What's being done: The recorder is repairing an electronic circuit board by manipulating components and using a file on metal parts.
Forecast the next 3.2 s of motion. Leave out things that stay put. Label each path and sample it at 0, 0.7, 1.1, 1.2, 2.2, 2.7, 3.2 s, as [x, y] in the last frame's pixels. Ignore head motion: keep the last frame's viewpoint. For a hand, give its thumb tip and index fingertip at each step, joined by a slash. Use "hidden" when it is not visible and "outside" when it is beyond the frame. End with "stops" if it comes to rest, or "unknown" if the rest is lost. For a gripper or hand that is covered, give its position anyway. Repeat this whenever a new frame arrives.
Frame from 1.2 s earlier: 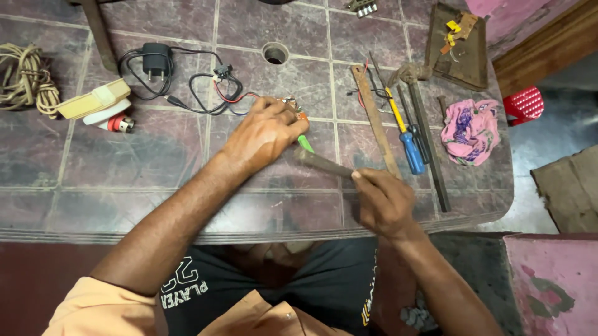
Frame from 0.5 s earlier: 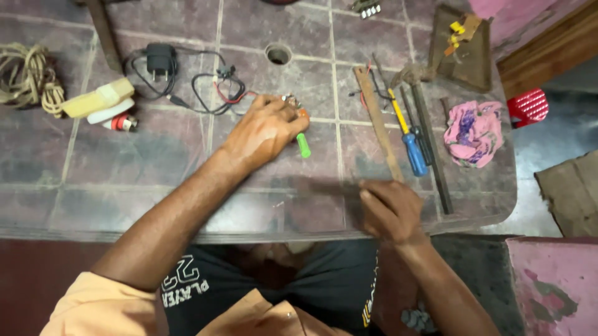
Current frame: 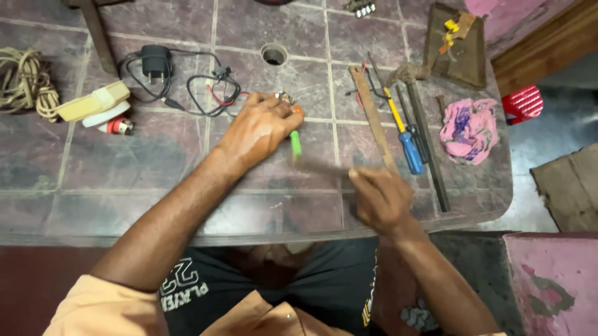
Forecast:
green-handled screwdriver: [295, 142] [244, 86] [251, 80] [254, 84] [259, 83] [268, 91] [357, 108]
dark metal chisel bar: [333, 170] [376, 146] [358, 141] [355, 129] [336, 102] [336, 104] [328, 104]
orange circuit board: [290, 106] [293, 115] [293, 115] [293, 115] [293, 115] [293, 115] [286, 119]
left hand: [289, 124]/[298, 114] [273, 98]/[274, 96] [275, 102]/[275, 99] [278, 104]/[276, 101] [278, 121]/[273, 95] [281, 114]/[277, 114] [298, 148]/[292, 110]
right hand: [363, 184]/[353, 175] [383, 165]/[391, 155] [371, 158]/[376, 146] [369, 150]/[373, 137] [333, 116]/[331, 102] [347, 122]/[342, 98] [346, 97]/[348, 87]

